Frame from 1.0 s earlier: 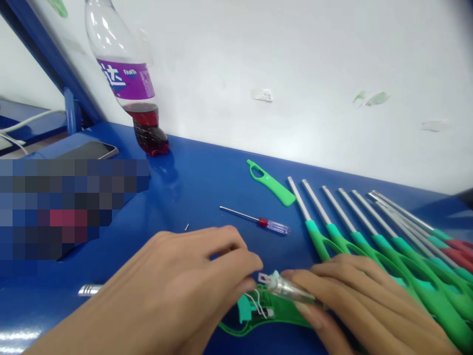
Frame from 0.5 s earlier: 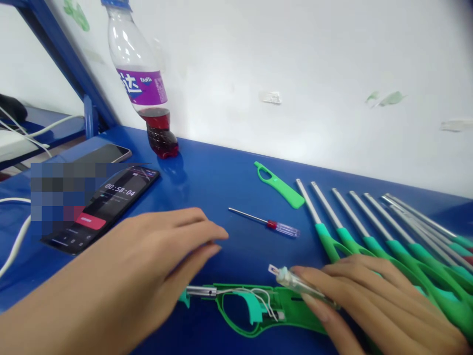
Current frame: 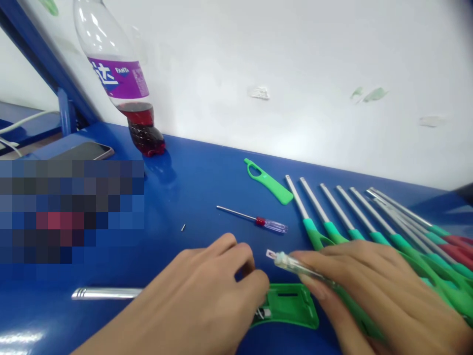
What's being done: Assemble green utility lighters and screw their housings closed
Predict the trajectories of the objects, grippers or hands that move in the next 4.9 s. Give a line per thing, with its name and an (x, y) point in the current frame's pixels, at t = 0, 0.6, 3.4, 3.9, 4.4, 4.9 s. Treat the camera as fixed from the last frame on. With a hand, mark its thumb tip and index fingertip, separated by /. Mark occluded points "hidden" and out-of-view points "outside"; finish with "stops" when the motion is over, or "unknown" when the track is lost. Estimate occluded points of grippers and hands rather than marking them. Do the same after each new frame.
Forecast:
open green utility lighter with metal nozzle: (254, 306) (275, 305) hidden hidden (256, 297) (264, 289)
clear lighter fuel tank: (298, 267) (290, 270) (299, 277) (298, 273) (297, 272) (291, 276)
right hand: (311, 266)/(297, 261) (302, 274)/(288, 261) (309, 277)/(294, 280) (310, 273)/(293, 271) (305, 275)/(292, 270) (293, 281)/(289, 281)

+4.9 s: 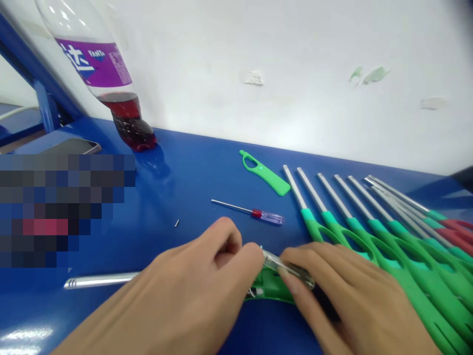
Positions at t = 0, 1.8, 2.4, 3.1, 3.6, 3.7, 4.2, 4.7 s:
open green utility lighter with metal nozzle: (259, 283) (229, 269) (230, 269) (240, 273) (240, 273) (240, 274) (244, 275) (249, 275)
clear lighter fuel tank: (287, 268) (269, 267) (268, 266) (270, 263) (273, 258) (274, 260) stops
right hand: (289, 273)/(285, 273) (282, 272)/(266, 255) (289, 273)/(267, 259) (289, 274)/(271, 258) stops

